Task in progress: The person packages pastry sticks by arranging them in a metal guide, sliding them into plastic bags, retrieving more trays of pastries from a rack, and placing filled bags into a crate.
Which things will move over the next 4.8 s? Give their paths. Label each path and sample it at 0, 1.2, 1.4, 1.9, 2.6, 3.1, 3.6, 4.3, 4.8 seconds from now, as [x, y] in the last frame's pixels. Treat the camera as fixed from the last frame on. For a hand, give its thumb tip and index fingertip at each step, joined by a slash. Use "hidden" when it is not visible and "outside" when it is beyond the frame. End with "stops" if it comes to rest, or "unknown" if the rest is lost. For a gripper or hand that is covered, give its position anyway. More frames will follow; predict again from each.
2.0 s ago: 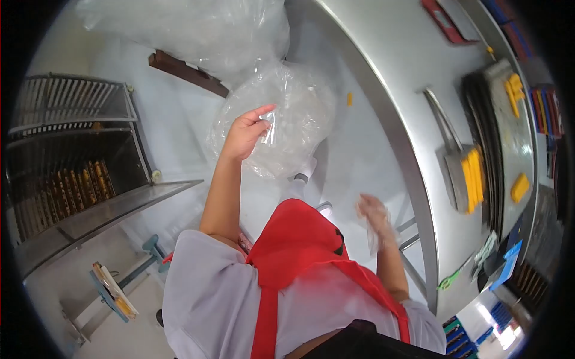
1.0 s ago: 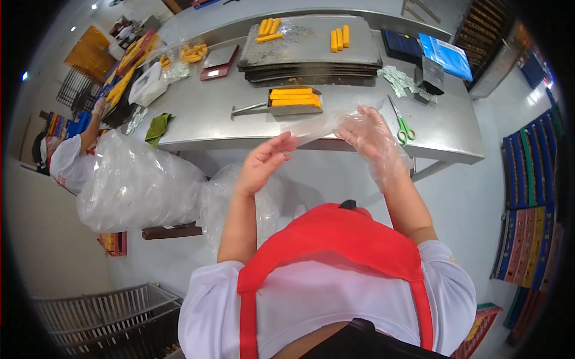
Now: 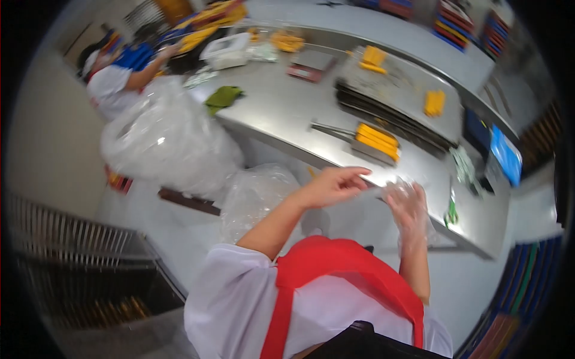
small clear plastic bag: [376, 190] [279, 145] [266, 122] [240, 83] [300, 106] [339, 125] [363, 126] [362, 141] [351, 132]
metal guide scoop with handle: [374, 147] [374, 147] [374, 147] [374, 147] [391, 167] [384, 169] [392, 166] [379, 157] [370, 150]
bundle of yellow pastry sticks: [377, 142] [377, 142] [377, 142] [377, 142] [393, 163] [384, 166] [389, 159] [379, 153] [362, 141]
left hand: [356, 190]/[366, 175] [254, 139]/[249, 138] [240, 128]/[243, 120] [219, 100]/[227, 80] [303, 118]/[322, 108] [352, 144]/[372, 132] [389, 169]/[402, 152] [349, 151]/[375, 126] [373, 156]/[399, 144]
right hand: [415, 184]/[403, 181] [336, 137]/[327, 131] [336, 125]/[328, 131] [363, 127]/[344, 135] [396, 183]/[389, 187] [404, 186]/[400, 193] [409, 177]/[407, 187] [399, 164]/[400, 172] [389, 154]/[392, 160]

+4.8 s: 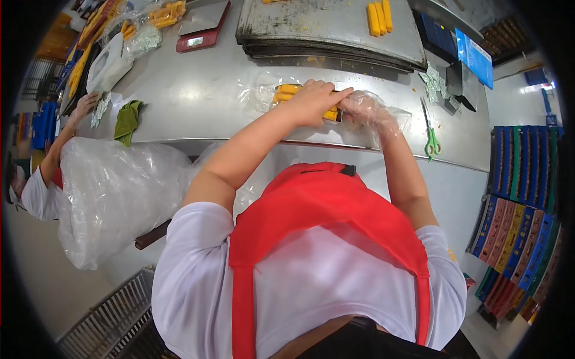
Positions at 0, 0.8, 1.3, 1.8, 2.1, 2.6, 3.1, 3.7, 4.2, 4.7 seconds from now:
small clear plastic bag: [283, 97] [286, 101] [292, 87] [211, 74] [193, 85] [235, 95] [254, 125] [271, 129] [278, 136] [282, 160]
metal guide scoop with handle: [314, 106] [340, 108] [372, 108] stops
bundle of yellow pastry sticks: [301, 100] [290, 101] [271, 92] [212, 90] [203, 103] [235, 113] [244, 146] [259, 151] [266, 156] [262, 168]
left hand: [322, 116]/[352, 91] [325, 123]/[346, 84] [259, 108]/[262, 61] [212, 96]/[186, 65] [188, 111]/[192, 56] [219, 115]/[243, 72] [233, 145]/[274, 110] [242, 138]/[297, 118] [251, 141]/[303, 119] [262, 143]/[307, 139]
right hand: [342, 108]/[348, 110] [354, 109]/[380, 95] [428, 105]/[427, 102] [436, 102]/[437, 100] [444, 79]/[446, 84] [328, 52]/[331, 50] [265, 24]/[268, 28] [343, 94]/[330, 73] [349, 86]/[337, 68] [333, 121]/[328, 106]

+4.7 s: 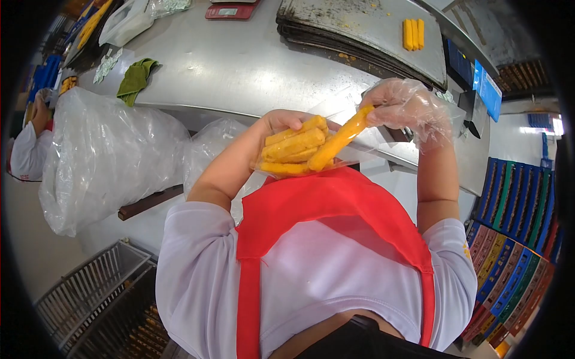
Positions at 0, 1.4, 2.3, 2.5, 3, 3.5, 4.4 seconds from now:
small clear plastic bag: [314, 144] [311, 92] [316, 94] [317, 85] outside outside outside
bundle of yellow pastry sticks: [294, 148] [312, 97] [309, 99] [314, 91] outside outside outside
left hand: [300, 122]/[339, 129] [312, 103]/[317, 53] [312, 122]/[311, 62] [310, 109]/[307, 52] outside [214, 32]/[190, 21] [216, 69]/[192, 60]
right hand: [374, 117]/[368, 102] [314, 86]/[311, 77] [326, 107]/[313, 92] [329, 77]/[325, 66] [425, 106]/[421, 106] [432, 75]/[429, 79] outside

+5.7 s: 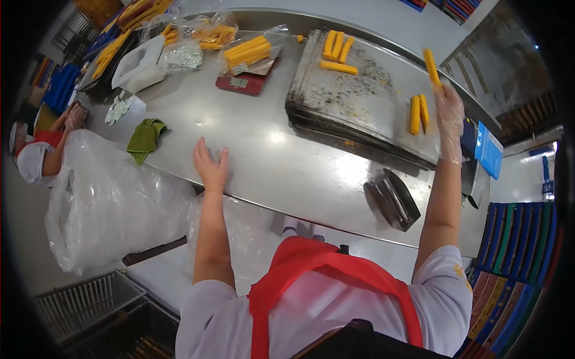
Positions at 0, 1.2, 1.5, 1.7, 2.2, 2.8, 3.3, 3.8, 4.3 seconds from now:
small clear plastic bag: [252, 49] [252, 49] [252, 49] [251, 50] [229, 99] [278, 179] [302, 201] [297, 216] [179, 148]
bundle of yellow pastry sticks: [247, 51] [247, 51] [247, 51] [244, 53] [223, 104] [273, 182] [290, 205] [286, 222] [176, 152]
small white and green sachet: [238, 68] [238, 68] [238, 67] [239, 66] [203, 124] [239, 183] [259, 206] [259, 231] hidden
single yellow pastry stick: [432, 69] [243, 37] [243, 37] [243, 35] [277, 50] [258, 178] [271, 202] [270, 217] [171, 153]
left hand: [224, 151]/[201, 139] [219, 82]/[192, 61] [237, 64]/[221, 35] [241, 62]/[231, 40] [194, 110]/[211, 94] [240, 149]/[265, 160] [245, 160]/[277, 158] [243, 208]/[284, 184] [180, 173]/[162, 155]
right hand: [431, 87]/[433, 87] [289, 31]/[308, 21] [259, 41]/[274, 29] [255, 43]/[263, 38] [325, 48]/[320, 39] [314, 174]/[303, 165] [328, 215]/[321, 205] [319, 231]/[305, 220] [421, 189]/[425, 176]

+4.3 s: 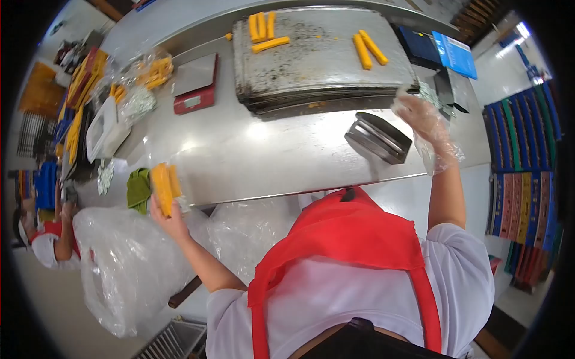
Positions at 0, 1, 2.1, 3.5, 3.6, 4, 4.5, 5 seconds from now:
small clear plastic bag: [167, 182] [174, 170] stops
metal guide scoop with handle: [379, 138] [312, 139] [302, 147] [309, 143] [316, 139] [321, 149] [311, 146] [305, 143]
bundle of yellow pastry sticks: [165, 187] [173, 174] stops
three yellow pastry sticks: [261, 26] [261, 26] [280, 9] [354, 48] [353, 53] [342, 145] [314, 145] [305, 140]
pair of yellow pastry sticks: [369, 49] [369, 49] [369, 49] [369, 49] [369, 49] [369, 49] [369, 37] [314, 146]
left hand: [176, 202]/[155, 195] [284, 147]/[284, 140] [275, 156]/[267, 143] [336, 159]/[338, 127] [319, 162]/[318, 132] [305, 167]/[310, 135] [298, 163]/[304, 129] [301, 161]/[298, 125]
right hand: [396, 114]/[395, 101] [356, 52]/[375, 32] [283, 24]/[291, 8] [359, 64]/[368, 52] [370, 67]/[366, 62] [354, 129]/[346, 134] [375, 50]/[381, 46] [343, 154]/[331, 139]

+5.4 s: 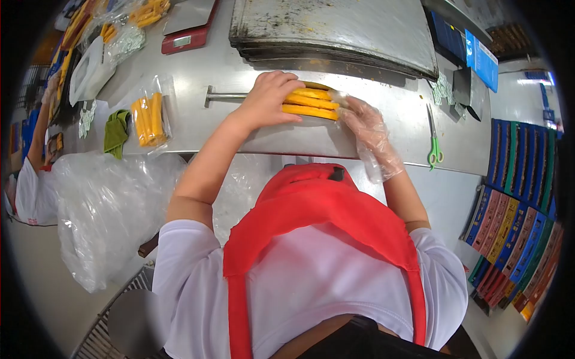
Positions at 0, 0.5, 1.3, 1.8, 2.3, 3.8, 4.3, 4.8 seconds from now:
pair of yellow pastry sticks: [311, 106] [316, 88] [313, 94] [313, 94] hidden hidden hidden hidden
metal-framed rack door: hidden hidden outside outside outside hidden [236, 331] [236, 331]
baking tray full of pastry sticks: hidden hidden hidden hidden hidden [201, 318] [199, 303] [184, 309]
left hand: [297, 119]/[302, 86] [302, 127]/[290, 98] outside outside outside [231, 352]/[243, 357] [231, 353]/[245, 357] outside
right hand: [345, 114]/[338, 98] [365, 87]/[361, 80] [231, 316]/[229, 310] [210, 308]/[211, 305] [194, 326]/[196, 326] [201, 315]/[200, 314] [194, 295]/[196, 294] [182, 301]/[182, 300]

